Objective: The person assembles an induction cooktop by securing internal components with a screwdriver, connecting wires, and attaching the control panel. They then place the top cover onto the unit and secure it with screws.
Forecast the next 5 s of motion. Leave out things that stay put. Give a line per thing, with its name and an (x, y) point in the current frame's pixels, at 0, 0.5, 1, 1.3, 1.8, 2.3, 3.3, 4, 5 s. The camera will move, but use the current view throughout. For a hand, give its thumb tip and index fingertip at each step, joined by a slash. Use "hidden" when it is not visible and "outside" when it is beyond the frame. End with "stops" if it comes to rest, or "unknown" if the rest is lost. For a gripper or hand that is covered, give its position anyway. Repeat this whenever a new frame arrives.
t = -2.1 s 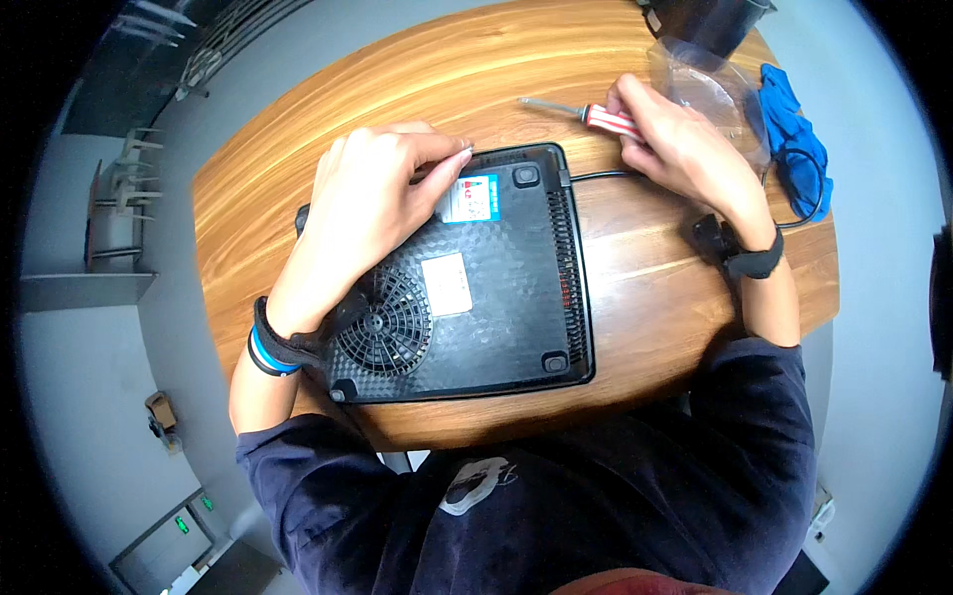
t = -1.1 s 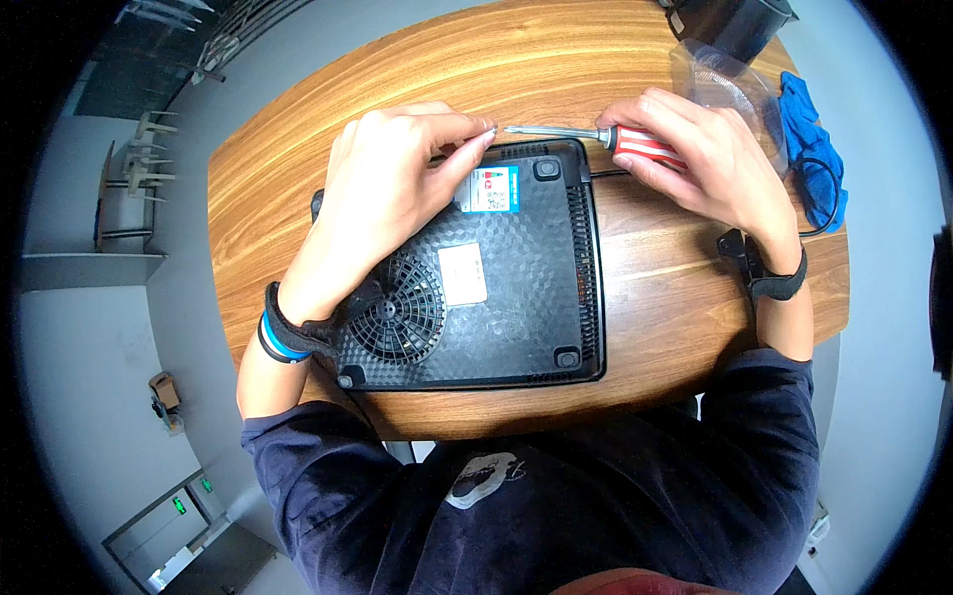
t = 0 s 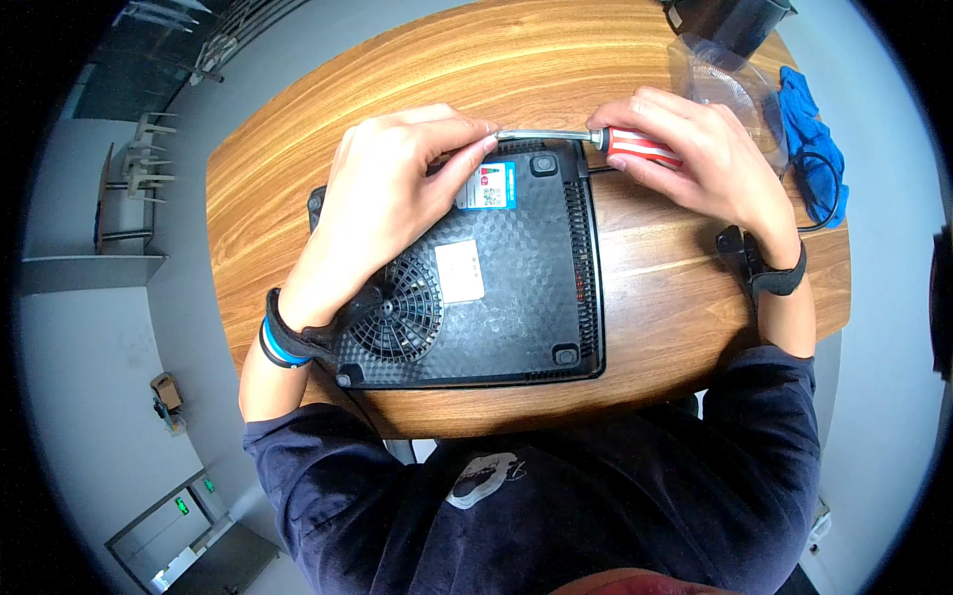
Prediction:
stars-and-stripes screwdriver: (615, 141) (618, 135) (655, 116) (663, 121) (651, 124) (605, 98) (589, 108) (600, 114) (592, 114)
small silver screw: (496, 135) (496, 131) (555, 110) (568, 123) (574, 138) (568, 134) hidden hidden hidden
left hand: (480, 151)/(485, 131) (479, 166)/(485, 107) (456, 290)/(492, 179) (462, 316)/(497, 186) (466, 315)/(495, 185) unknown
right hand: (620, 163)/(601, 122) (634, 154)/(612, 113) (692, 136)/(686, 103) (708, 140)/(701, 107) (698, 137)/(687, 101) (630, 95)/(614, 59) (591, 119)/(611, 79) (624, 121)/(608, 59) (633, 105)/(602, 70)

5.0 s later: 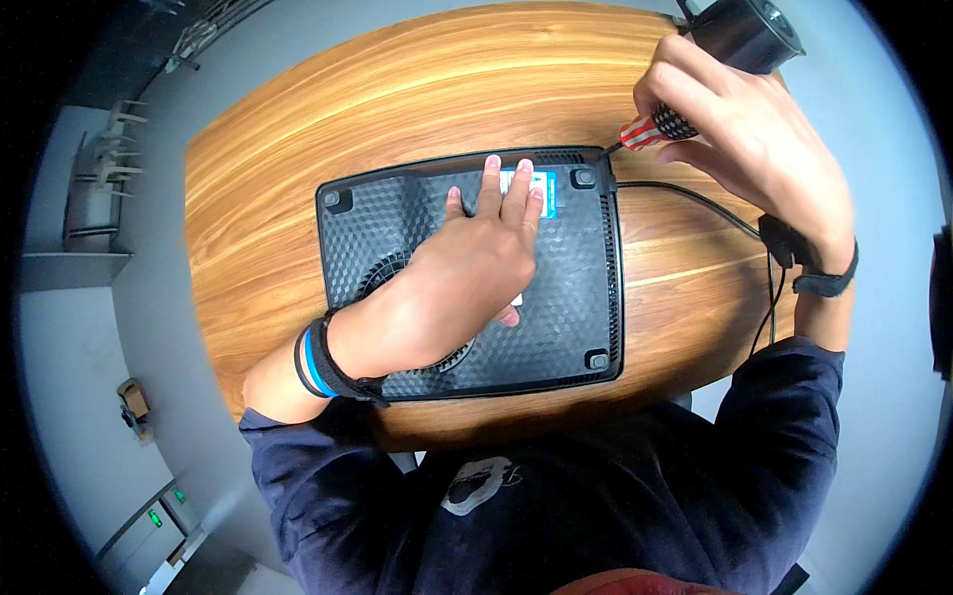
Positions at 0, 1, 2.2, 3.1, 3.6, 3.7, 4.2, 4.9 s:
black induction cooktop: (475, 274) (475, 274) (475, 274) (475, 274) (475, 274) (475, 274) (482, 256) (494, 249)
stars-and-stripes screwdriver: (639, 134) (653, 132) (669, 106) (618, 133) stops
left hand: (496, 301)/(523, 191) (489, 309)/(524, 189) (485, 309)/(526, 188) (500, 371)/(537, 279) (508, 397)/(538, 292) (506, 396)/(537, 291) (496, 381)/(545, 273) (494, 371)/(552, 260)
right hand: (680, 132)/(665, 99) (674, 143)/(678, 100) (686, 60)/(747, 73) (690, 129)/(698, 119) (732, 166)/(735, 140) (732, 168)/(737, 144) (740, 166)/(740, 162) (739, 181)/(741, 171)

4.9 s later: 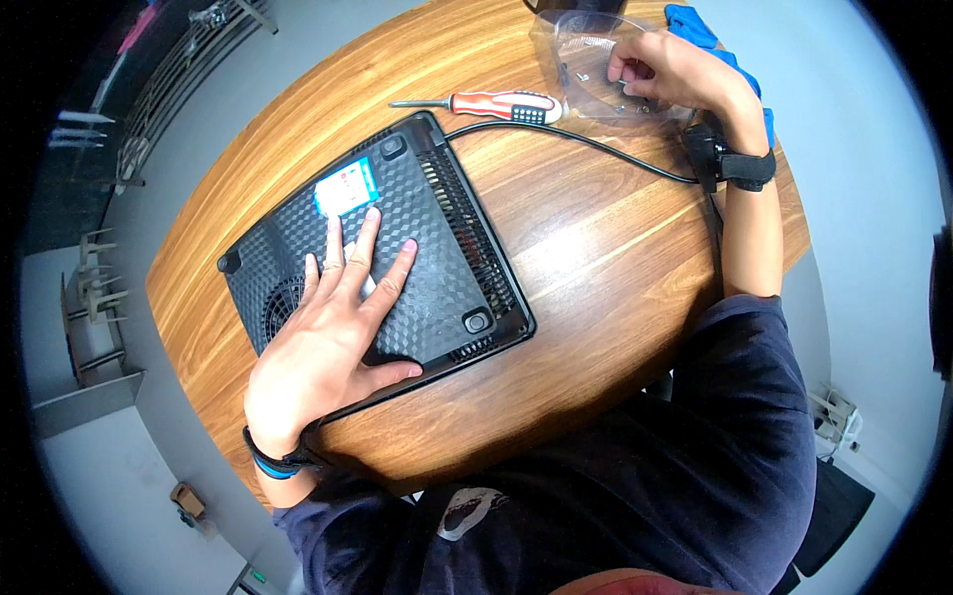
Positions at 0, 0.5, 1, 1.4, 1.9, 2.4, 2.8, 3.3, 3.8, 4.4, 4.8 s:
black induction cooktop: (368, 257) (367, 260) (324, 293) stops
stars-and-stripes screwdriver: (472, 103) (472, 103) (472, 103) (472, 103) (490, 97) (409, 150) (403, 170) (398, 175) (401, 175) (401, 183) (397, 164)
small silver screw: (622, 82) (595, 66) (382, 245) (355, 263) (294, 237) (288, 233) (294, 231) (294, 233) (289, 230) (292, 238) (271, 234)
left hand: (405, 374)/(413, 247) (408, 366)/(413, 246) (367, 276)/(359, 235) (338, 269)/(331, 256) (289, 250)/(284, 241) (283, 244)/(279, 236) (286, 244)/(283, 234) (287, 245)/(283, 234) (285, 244)/(280, 233) (288, 251)/(281, 238) (290, 263)/(270, 219)
right hand: (628, 84)/(624, 73) (601, 71)/(593, 55) (409, 243)/(401, 218) (372, 232)/(360, 193) (497, 104)/(498, 82) (411, 175)/(414, 134) (415, 196)/(406, 152) (401, 201)/(409, 157) (409, 204)/(404, 163) (414, 209)/(390, 173) (403, 188)/(391, 152)

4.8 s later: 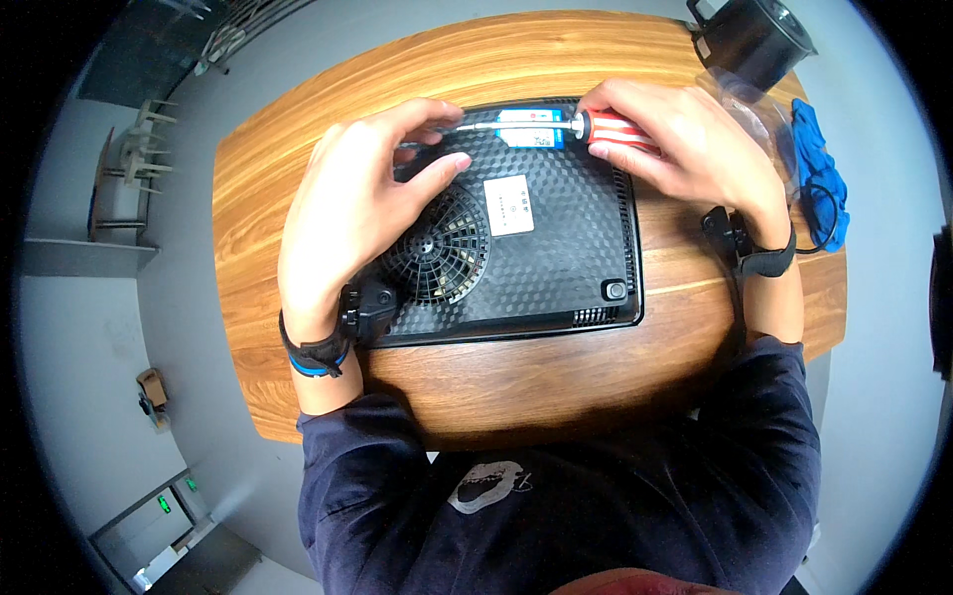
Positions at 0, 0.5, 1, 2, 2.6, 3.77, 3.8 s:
black induction cooktop: (484, 205) (489, 210) (504, 217) (509, 232) stops
stars-and-stripes screwdriver: (599, 128) (672, 86) (756, 225) (711, 302) hidden (674, 354) (672, 354)
small silver screw: (445, 129) (544, 47) (649, 204) (643, 300) hidden hidden hidden
left hand: (452, 166)/(447, 117) (535, 324)/(594, 252) (531, 283)/(598, 233) (537, 306)/(597, 243) (538, 302)/(594, 243) (590, 300)/(590, 239) (591, 299)/(590, 239)
right hand: (600, 149)/(597, 116) (663, 104)/(668, 73) (759, 242)/(759, 207) (725, 310)/(722, 275) (714, 306)/(696, 286) (693, 354)/(708, 307) (690, 345)/(701, 297)

